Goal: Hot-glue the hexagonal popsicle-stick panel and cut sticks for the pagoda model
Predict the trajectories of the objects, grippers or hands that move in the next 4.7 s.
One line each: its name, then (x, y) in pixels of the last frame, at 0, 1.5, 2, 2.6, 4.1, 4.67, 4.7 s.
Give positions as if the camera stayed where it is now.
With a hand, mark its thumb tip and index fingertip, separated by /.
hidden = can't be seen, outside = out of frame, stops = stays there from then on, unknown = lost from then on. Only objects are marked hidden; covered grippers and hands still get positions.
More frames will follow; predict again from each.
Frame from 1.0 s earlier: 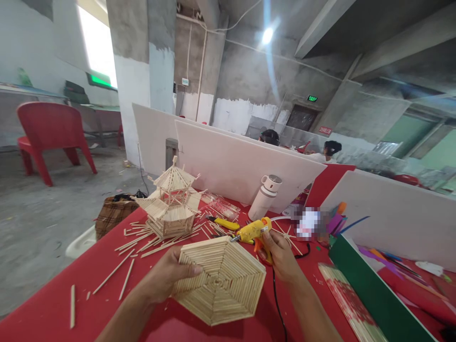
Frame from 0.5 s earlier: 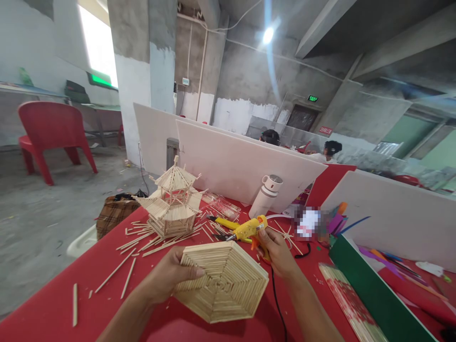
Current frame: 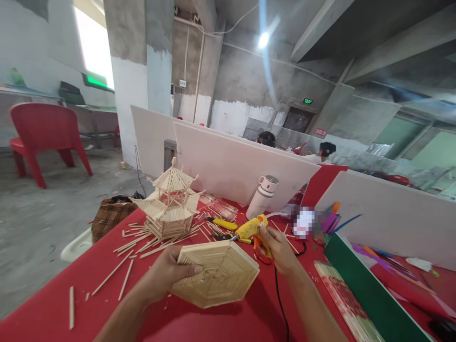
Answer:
hexagonal wooden stick panel: (216, 274) (208, 276) (201, 249) (207, 243) stops
yellow hot glue gun: (252, 229) (258, 228) (258, 246) (249, 254) (242, 247) stops
left hand: (203, 271)/(208, 263) (195, 280)/(194, 271) (198, 256)/(193, 255) (205, 248)/(195, 257) (200, 245)/(195, 246) stops
right hand: (261, 227)/(256, 239) (269, 231)/(264, 239) (260, 257)/(260, 241) (253, 261)/(255, 244) (249, 253)/(250, 237) stops

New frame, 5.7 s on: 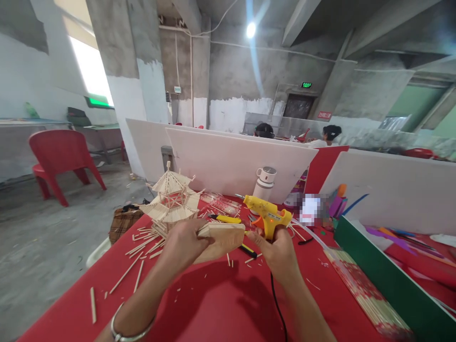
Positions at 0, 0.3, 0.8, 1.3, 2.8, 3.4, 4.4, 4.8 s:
hexagonal wooden stick panel: (216, 240) (214, 244) (218, 248) (228, 232) (204, 231) (215, 239) (211, 239) (210, 239)
yellow hot glue gun: (267, 213) (277, 215) (242, 229) (268, 216) (266, 215) (290, 228) (258, 202) (254, 202)
left hand: (209, 239)/(206, 241) (211, 235)/(211, 230) (224, 231)/(229, 224) (209, 239)/(215, 220) (194, 237)/(197, 236) (204, 258)/(217, 250) (203, 247)/(201, 247) (203, 248)/(200, 248)
right hand: (251, 230)/(260, 232) (256, 226)/(259, 224) (240, 239)/(243, 239) (252, 227)/(258, 224) (268, 222)/(267, 231) (279, 238)/(292, 235) (261, 213)/(266, 205) (261, 212)/(263, 203)

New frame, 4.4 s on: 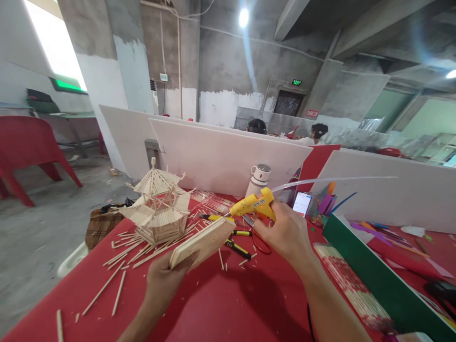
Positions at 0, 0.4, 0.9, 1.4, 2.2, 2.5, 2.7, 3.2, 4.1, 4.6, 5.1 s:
hexagonal wooden stick panel: (203, 245) (203, 245) (202, 245) (201, 245) (202, 245) (202, 246) (202, 246) (201, 247) (198, 253) (199, 250) (201, 247)
yellow hot glue gun: (255, 204) (251, 204) (251, 204) (252, 205) (249, 208) (246, 209) (244, 210) (236, 216) (213, 231) (237, 218) (253, 211)
left hand: (195, 255)/(192, 255) (194, 257)/(192, 255) (193, 257)/(190, 256) (191, 257)/(188, 259) (192, 257)/(189, 260) (191, 258)/(190, 260) (192, 257)/(191, 258) (192, 258)/(192, 261) (192, 262)/(191, 267) (190, 261)/(189, 269) (189, 261)/(187, 270)
right hand: (258, 216)/(264, 207) (259, 215)/(261, 205) (259, 214)/(261, 204) (261, 216)/(262, 204) (256, 218)/(260, 210) (256, 219)/(258, 211) (255, 220)/(256, 210) (249, 224)/(248, 218) (227, 237)/(225, 226) (249, 227)/(248, 218) (261, 220)/(263, 211)

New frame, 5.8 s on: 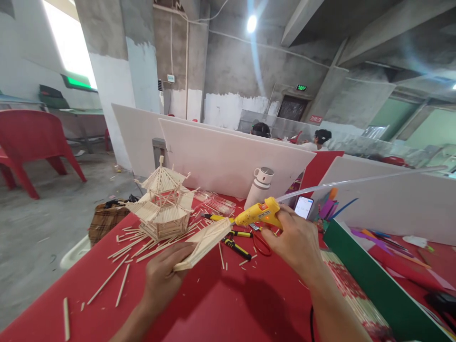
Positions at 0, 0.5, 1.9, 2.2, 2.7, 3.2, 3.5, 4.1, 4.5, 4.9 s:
hexagonal wooden stick panel: (204, 243) (204, 242) (212, 250) (213, 251) (215, 252) (215, 251) (214, 252) (217, 255) (217, 249) (216, 250)
yellow hot glue gun: (260, 213) (274, 227) (281, 229) (279, 227) (280, 227) (282, 225) (277, 226) (255, 228) (260, 223) (261, 223)
left hand: (187, 255)/(195, 250) (191, 263)/(205, 252) (199, 257)/(204, 258) (201, 259)/(204, 261) (200, 260)/(197, 269) (203, 261)/(200, 266) (202, 261)/(200, 265) (204, 259)/(201, 263) (198, 253)/(200, 256) (201, 252)/(202, 253)
right hand: (269, 222)/(271, 217) (281, 236)/(285, 231) (288, 235)/(290, 232) (285, 233)/(286, 228) (282, 233)/(287, 234) (281, 232)/(289, 237) (277, 232)/(285, 237) (260, 236)/(262, 229) (269, 235)/(269, 220) (271, 234)/(272, 224)

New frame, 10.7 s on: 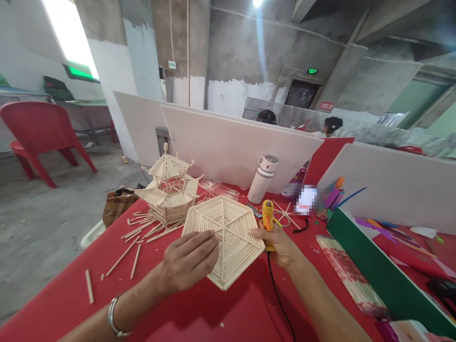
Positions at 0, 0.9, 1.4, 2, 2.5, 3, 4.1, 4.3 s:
hexagonal wooden stick panel: (223, 237) (232, 231) (218, 228) (206, 230) (198, 242) (198, 242) (196, 268) (198, 267)
yellow hot glue gun: hidden (284, 213) (292, 203) (264, 200) (264, 204) (266, 204) (266, 251) (258, 246)
left hand: (212, 254)/(219, 252) (208, 217)/(211, 219) (206, 224)/(202, 228) (201, 224)/(195, 229) (202, 229)/(203, 225) (203, 222)/(199, 217) (187, 242)/(181, 239) (187, 243)/(183, 241)

